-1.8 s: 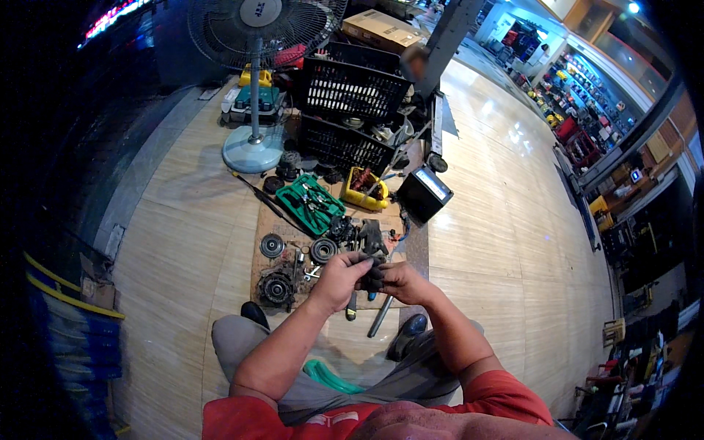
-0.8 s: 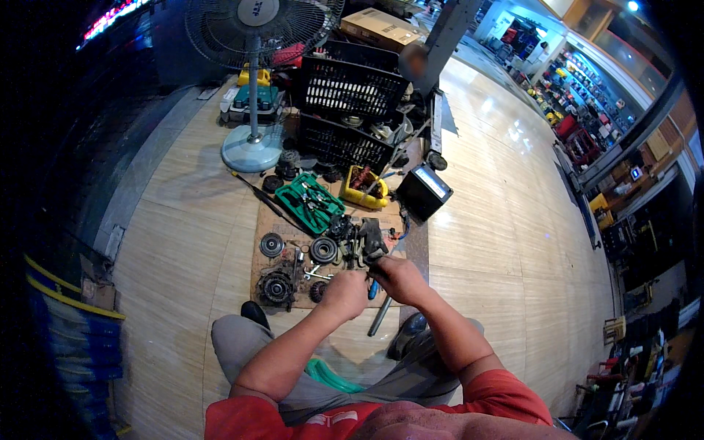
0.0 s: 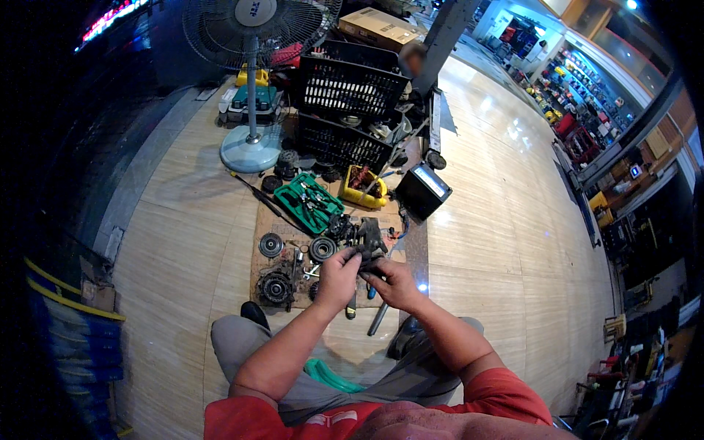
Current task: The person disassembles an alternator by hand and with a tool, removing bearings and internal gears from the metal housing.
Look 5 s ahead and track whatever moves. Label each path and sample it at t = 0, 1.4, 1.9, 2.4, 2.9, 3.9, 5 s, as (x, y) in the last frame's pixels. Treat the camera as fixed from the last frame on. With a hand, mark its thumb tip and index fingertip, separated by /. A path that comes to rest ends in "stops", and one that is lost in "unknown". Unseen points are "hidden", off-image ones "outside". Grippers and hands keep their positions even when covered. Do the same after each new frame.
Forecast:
left hand: (357, 255)/(365, 252) (350, 247)/(357, 244) (364, 257)/(370, 254) (371, 265)/(376, 263) (373, 272)/(375, 267) (344, 240)/(349, 236) (369, 279)/(372, 280)

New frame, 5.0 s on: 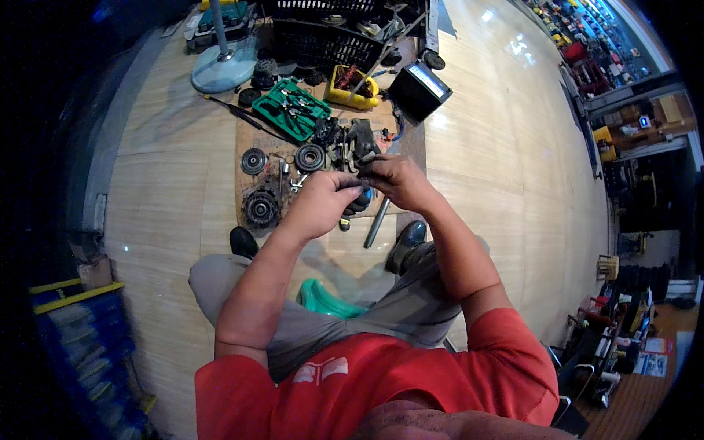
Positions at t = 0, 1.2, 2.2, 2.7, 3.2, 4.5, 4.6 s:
small thin black strip-like part: (362, 178) (336, 191) (335, 195) (336, 181) (355, 181) stops
left hand: (358, 191)/(363, 191) (303, 143)/(310, 138) (309, 145)/(315, 142) (323, 155)/(329, 150) (349, 182)/(355, 179) (350, 196)/(347, 189) (354, 195)/(350, 186)
right hand: (368, 182)/(366, 175) (339, 187)/(337, 192) (341, 199)/(331, 190) (341, 197)/(335, 183) (362, 189)/(365, 185) stops

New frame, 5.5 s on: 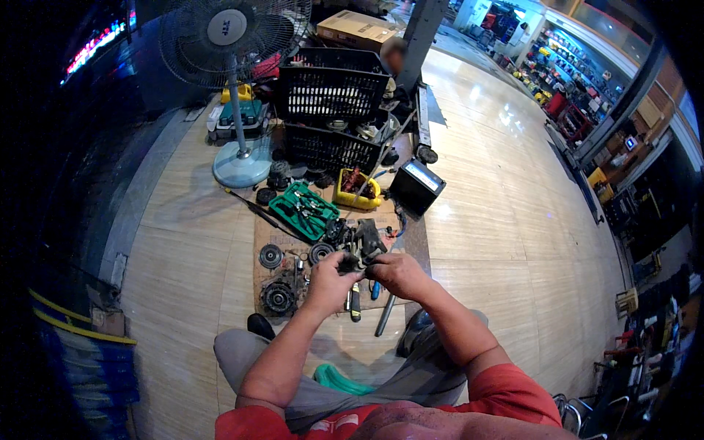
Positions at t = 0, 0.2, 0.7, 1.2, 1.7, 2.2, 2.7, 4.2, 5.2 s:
small thin black strip-like part: (364, 271) (363, 276) (361, 276) (366, 276) (365, 275) (365, 281) (363, 280) (358, 288) (359, 291)
left hand: (359, 275)/(354, 262) (358, 284)/(356, 278) (357, 281)/(353, 278) (358, 281)/(353, 280) (360, 281)/(354, 280) (361, 285)/(356, 286) (359, 285)/(355, 286) (349, 297)/(341, 297) (346, 298)/(346, 297)
right hand: (375, 278)/(374, 274) (379, 277)/(375, 274) (375, 277)/(375, 274) (378, 277)/(377, 272) (377, 275)/(377, 272) (374, 288)/(373, 281) (378, 285)/(376, 283) (380, 288)/(376, 287) (377, 293)/(374, 292)

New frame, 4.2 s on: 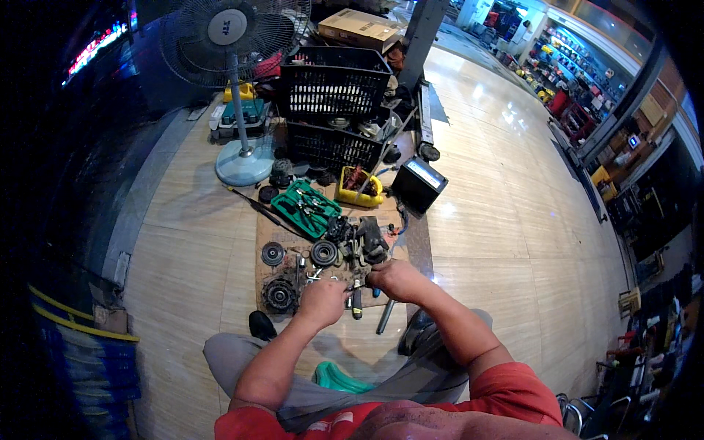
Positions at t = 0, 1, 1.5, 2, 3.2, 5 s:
left hand: (349, 294)/(341, 294) (347, 294)/(347, 294) (349, 292)/(349, 294) (351, 297)/(352, 297) (350, 280)/(346, 281) (354, 281)/(359, 284)
right hand: (380, 285)/(376, 283) (378, 289)/(374, 289) (373, 289)/(372, 285) (370, 296)/(375, 293) (367, 277)/(371, 272) (365, 282)/(364, 272)

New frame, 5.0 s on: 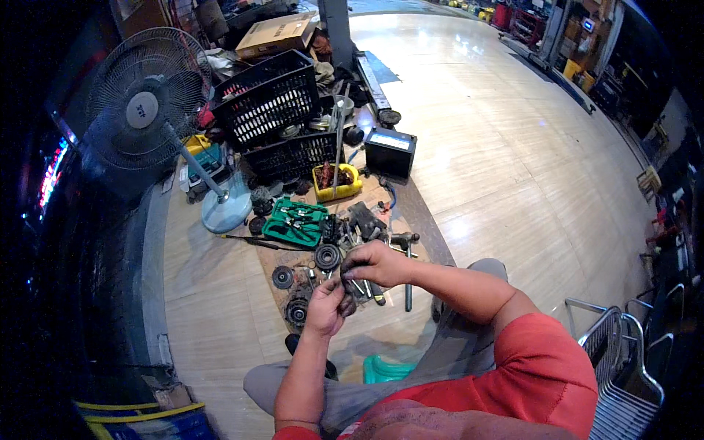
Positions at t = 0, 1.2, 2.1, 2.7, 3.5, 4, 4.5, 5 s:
right hand: (349, 279)/(346, 269) (349, 275)/(344, 274) (348, 270)/(348, 267) (350, 273)/(349, 269) (350, 258)/(350, 258) (350, 257)/(351, 255) (349, 257)/(355, 256) (347, 265)/(349, 266)

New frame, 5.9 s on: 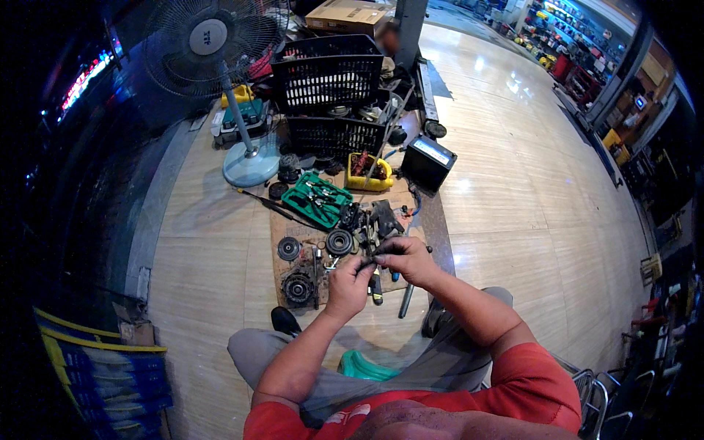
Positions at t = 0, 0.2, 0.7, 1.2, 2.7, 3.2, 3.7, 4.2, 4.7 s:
small thin black strip-like part: (372, 261) (375, 268) (370, 261) (373, 259) (375, 256) (370, 250) (368, 242) stops
left hand: (370, 267)/(371, 263) (375, 271)/(381, 272) (370, 269)/(372, 265) (371, 267)/(373, 264) (325, 279)/(322, 243) (349, 250)/(343, 235) (367, 248)/(366, 246) (367, 245)/(373, 243) (365, 247)/(364, 249)
right hand: (378, 259)/(377, 258) (379, 265)/(377, 263) (378, 262)/(377, 259) (378, 258)/(377, 257) (368, 263)/(374, 259) (371, 239)/(373, 242) (373, 242)/(369, 240) stops

